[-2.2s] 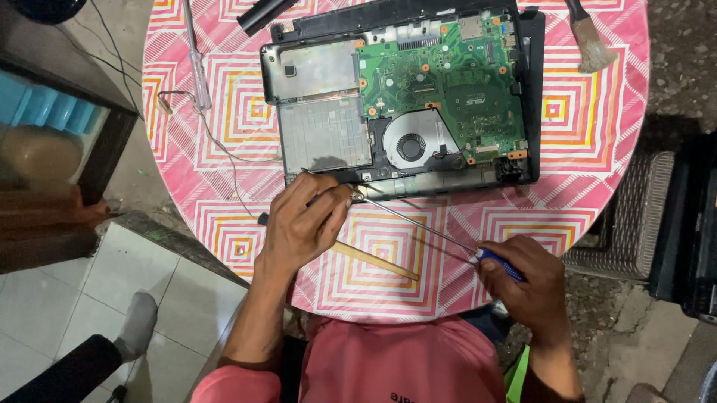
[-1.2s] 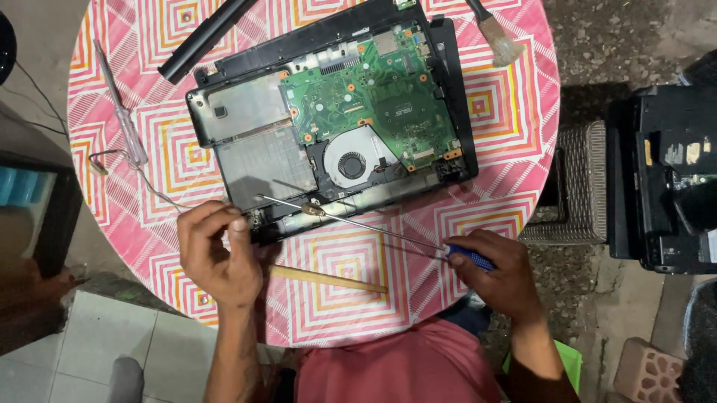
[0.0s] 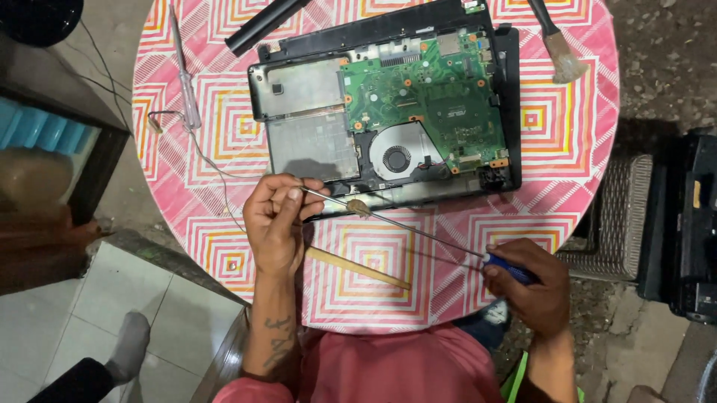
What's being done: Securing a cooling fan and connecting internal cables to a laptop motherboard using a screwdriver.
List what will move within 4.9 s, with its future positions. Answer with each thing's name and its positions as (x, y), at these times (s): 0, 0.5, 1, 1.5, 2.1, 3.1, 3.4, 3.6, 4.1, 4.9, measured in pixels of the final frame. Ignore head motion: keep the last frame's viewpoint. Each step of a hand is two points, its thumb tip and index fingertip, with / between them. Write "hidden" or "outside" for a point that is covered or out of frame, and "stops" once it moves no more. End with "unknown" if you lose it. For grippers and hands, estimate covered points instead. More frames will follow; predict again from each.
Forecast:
long screwdriver with blue and white handle: (423, 234) (431, 232) (449, 239) (477, 238) (584, 225) (593, 152) (592, 137) (591, 135) (533, 121) (500, 115)
left hand: (298, 192)/(295, 183) (305, 193)/(305, 182) (319, 203)/(320, 193) (347, 208)/(345, 194) (377, 176)/(382, 165) (403, 181)/(407, 180) (402, 181)/(407, 180) (402, 181)/(408, 180) (403, 180)/(407, 182) (465, 147)/(468, 136)
right hand: (488, 276)/(492, 253) (494, 272)/(503, 255) (516, 279)/(523, 255) (585, 281)/(574, 240) (527, 224)/(518, 200) (492, 168)/(482, 169) (475, 160)/(464, 164) (475, 159)/(464, 162) (443, 156)/(435, 159) (432, 152)/(459, 169)

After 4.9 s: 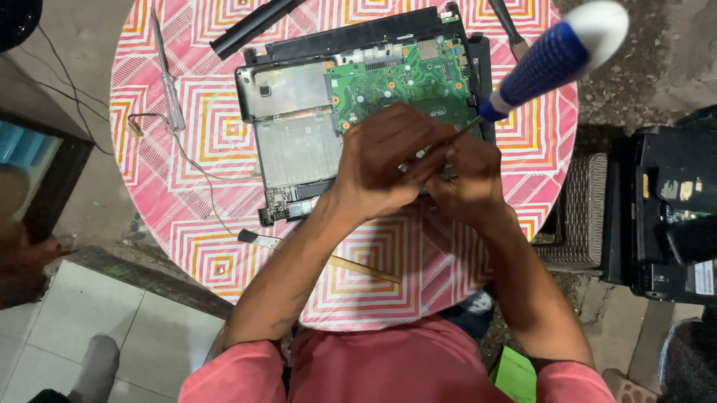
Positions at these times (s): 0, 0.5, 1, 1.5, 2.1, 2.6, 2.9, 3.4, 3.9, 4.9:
long screwdriver with blue and white handle: (484, 115) (488, 113) (503, 113) (542, 82) (600, 118) (557, 142) (553, 141) (559, 150) (605, 159) (603, 170)
left hand: (456, 143)/(459, 133) (446, 140)/(463, 130) (452, 140)/(464, 137) (399, 137)/(416, 130) (399, 173)/(397, 170) (415, 173)/(417, 173) (417, 179)/(417, 170) (413, 177)/(417, 179) (388, 161)/(394, 158) (393, 172)/(394, 162)
right hand: (421, 151)/(445, 167) (429, 150)/(429, 169) (423, 148)/(423, 167) (436, 147)/(435, 153) (506, 148)/(489, 153) (450, 167)/(433, 170) (445, 168)/(429, 173) (436, 176)/(425, 183) (503, 169)/(484, 172) (526, 168)/(506, 172)

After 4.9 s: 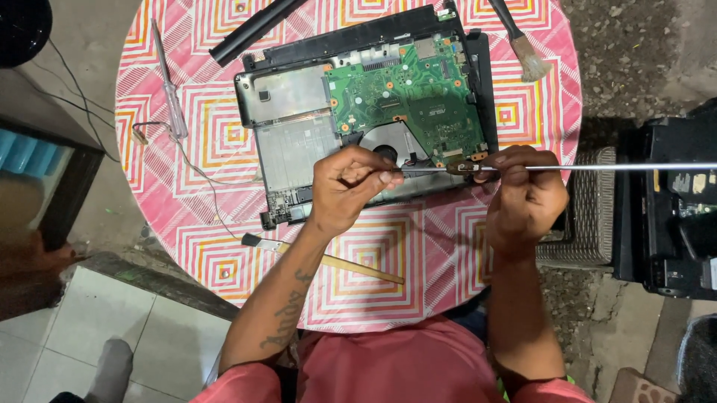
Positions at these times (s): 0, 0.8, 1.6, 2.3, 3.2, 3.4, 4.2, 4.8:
long screwdriver with blue and white handle: (599, 167) (580, 142) (537, 120) (469, 116) (467, 85) (448, 73) (472, 99) (494, 68)
left hand: (389, 174)/(389, 164) (389, 185)/(387, 179) (391, 182)/(387, 185) (434, 149)/(440, 140) (428, 134)/(445, 128) (425, 143)/(430, 118) (431, 164)/(434, 126) (377, 148)/(390, 134)
right hand: (521, 167)/(502, 171) (474, 154)/(464, 166) (434, 156)/(433, 163) (412, 147)/(429, 158) (409, 149)/(419, 158) (403, 152)/(409, 142) (410, 157)/(408, 155) (428, 139)/(421, 143)

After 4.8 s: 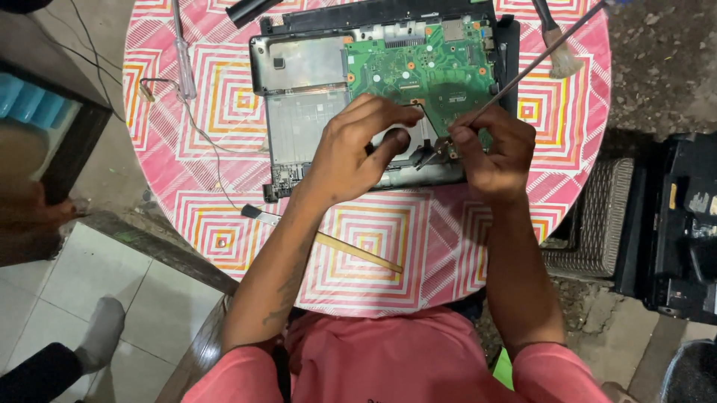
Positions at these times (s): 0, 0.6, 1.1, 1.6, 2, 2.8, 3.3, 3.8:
long screwdriver with blue and white handle: (542, 56) (583, 67) (552, 79) (560, 99) (579, 96) (588, 141) (584, 148) (577, 151)
left hand: (404, 131)/(420, 118) (385, 143)/(389, 142) (407, 161)/(411, 150) (406, 154)/(406, 151) (392, 147)/(391, 126) (359, 158)/(358, 140) (376, 154)/(369, 147) (417, 182)/(419, 168)
right hand: (459, 127)/(449, 131) (479, 115)/(466, 124) (433, 143)/(432, 152) (418, 143)/(420, 153) (479, 129)/(472, 141) (530, 179)/(514, 196) (522, 189)/(507, 202) (508, 195)/(500, 201)

